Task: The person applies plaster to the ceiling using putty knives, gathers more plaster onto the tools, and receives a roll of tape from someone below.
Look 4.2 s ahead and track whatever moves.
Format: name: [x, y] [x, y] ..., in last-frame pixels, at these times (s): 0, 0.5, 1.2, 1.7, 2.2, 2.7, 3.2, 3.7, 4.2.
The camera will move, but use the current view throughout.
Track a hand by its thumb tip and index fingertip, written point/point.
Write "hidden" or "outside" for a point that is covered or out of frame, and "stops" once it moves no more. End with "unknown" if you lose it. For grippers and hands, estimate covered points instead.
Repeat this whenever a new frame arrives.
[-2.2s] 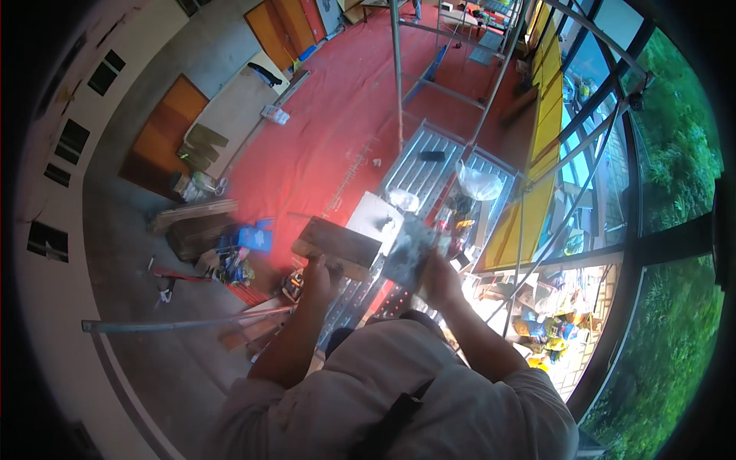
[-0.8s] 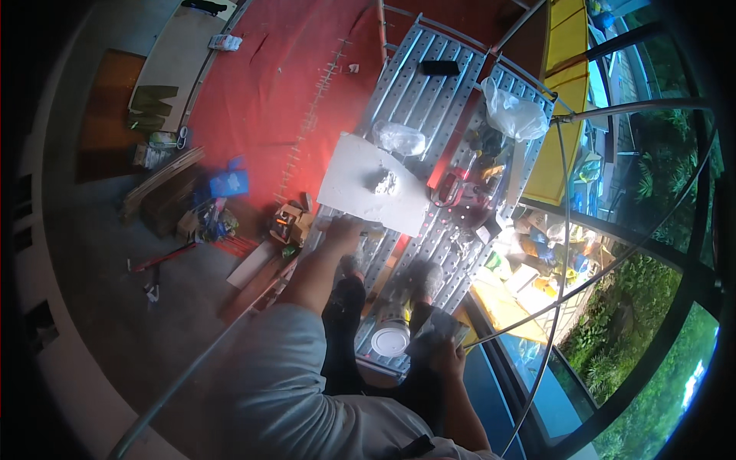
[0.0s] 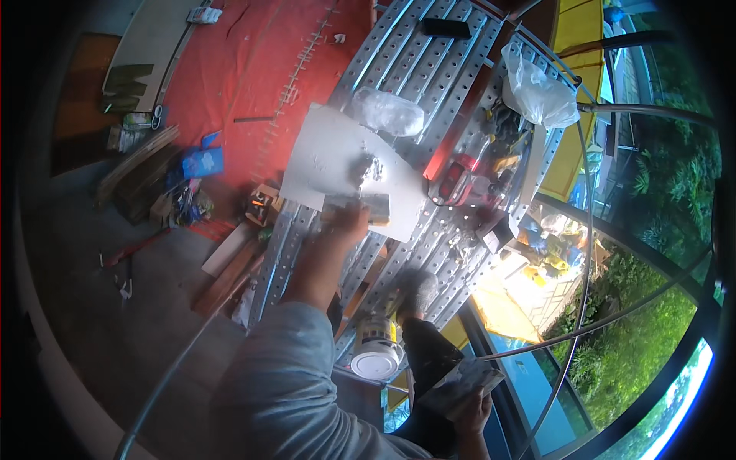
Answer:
wide putty knife with wooden grip: [357, 208] [337, 275] hidden hidden hidden hidden [161, 337] [136, 409] [225, 389]
smaller plaster-covered putty knife: [461, 388] [445, 348] hidden hidden hidden hidden hidden hidden [470, 457]
left hand: [361, 213]/[366, 205] [322, 293]/[332, 270] unknown
right hand: [482, 386]/[476, 376] [435, 363]/[446, 343] unknown

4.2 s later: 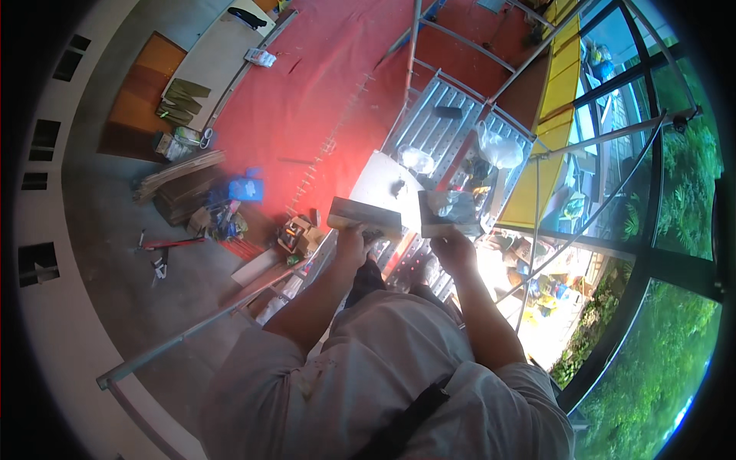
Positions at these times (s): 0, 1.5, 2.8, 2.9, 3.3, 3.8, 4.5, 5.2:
wide putty knife with wooden grip: [366, 219] [394, 218] [379, 208] stops
smaller plaster-covered putty knife: [449, 214] [409, 226] hidden hidden hidden hidden hidden hidden
left hand: [364, 217]/[366, 215] [395, 223]/[388, 220] [356, 216]/[346, 211] [345, 208]/[332, 205] [326, 228]/[311, 236] [320, 221]/[317, 228] [307, 200]/[311, 208] [304, 200]/[307, 206]
right hand: [442, 231]/[438, 234] [449, 291]/[467, 280] [473, 244]/[476, 240] [439, 230]/[442, 227] [386, 210]/[389, 205] [402, 221]/[401, 216] [469, 253]/[468, 246] [458, 243]/[457, 241]

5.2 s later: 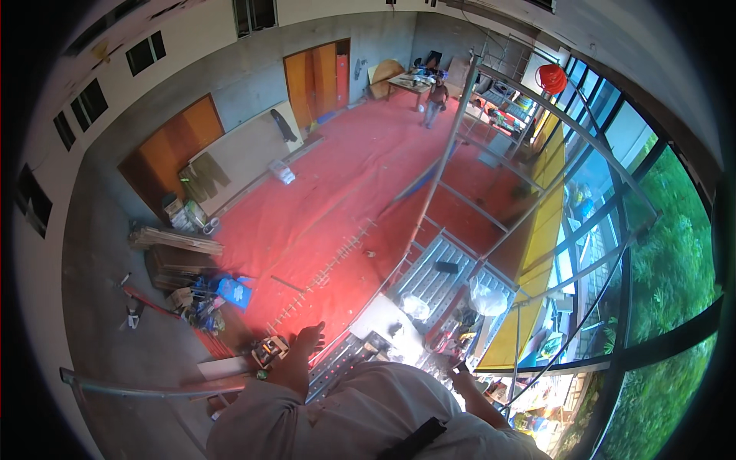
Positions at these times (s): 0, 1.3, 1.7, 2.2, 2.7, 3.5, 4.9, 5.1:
roll of white tape: hidden [384, 123] [384, 123] [384, 123] [384, 123] [384, 123] [532, 295] [531, 331]
left hand: [323, 320]/[321, 327] [306, 331]/[307, 337] [305, 331]/[306, 337] [303, 332]/[304, 339] [295, 329]/[297, 336] [291, 336]/[301, 347] [439, 372]/[450, 344] [456, 355]/[463, 329]
right hand: [449, 371]/[447, 370] [421, 340]/[423, 345] [422, 337]/[423, 342] [421, 337]/[419, 344] [418, 322]/[412, 333] [413, 318]/[404, 330] [456, 347]/[442, 346] [488, 332]/[469, 333]

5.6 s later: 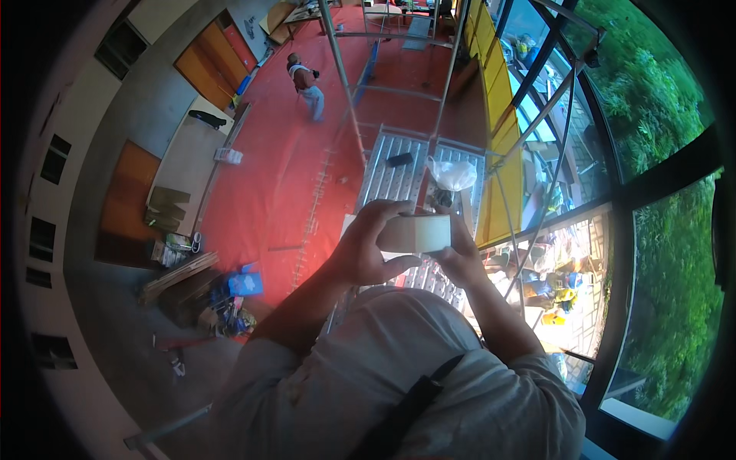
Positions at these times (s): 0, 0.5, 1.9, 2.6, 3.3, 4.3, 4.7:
wide putty knife with wooden grip: [366, 264] [366, 264] [366, 264] [366, 264] [366, 264] [367, 270] [349, 245]
smaller plaster-covered putty knife: hidden hidden hidden [385, 268] [385, 268] [386, 270] [378, 249]
roll of white tape: [415, 233] [487, 242] [358, 361] [364, 307] [417, 278] [420, 271] [420, 271]
left hand: [416, 257]/[408, 206] [428, 249]/[432, 213] [378, 319]/[353, 285] [364, 301]/[350, 299] [412, 283]/[407, 287] [372, 276]/[371, 275] [360, 260]/[356, 252]
right hand: [439, 250]/[435, 205] [438, 247]/[450, 229] [382, 295]/[375, 275] [418, 300]/[427, 283] [437, 338]/[455, 322] [437, 320]/[453, 304] [400, 297]/[406, 288]

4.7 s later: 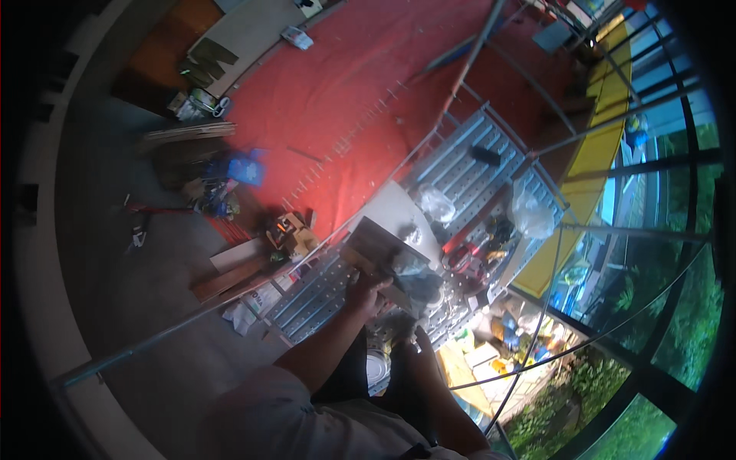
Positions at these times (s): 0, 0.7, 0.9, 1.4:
wide putty knife with wooden grip: [378, 250] [147, 290] [144, 340] hidden
smaller plaster-covered putty knife: [415, 286] [265, 342] [206, 423] outside
left hand: [382, 278]/[382, 259] [151, 334]/[157, 290] [180, 370]/[154, 357] unknown
right hand: [402, 346]/[413, 331] [317, 369]/[315, 322] [272, 420]/[251, 393] outside

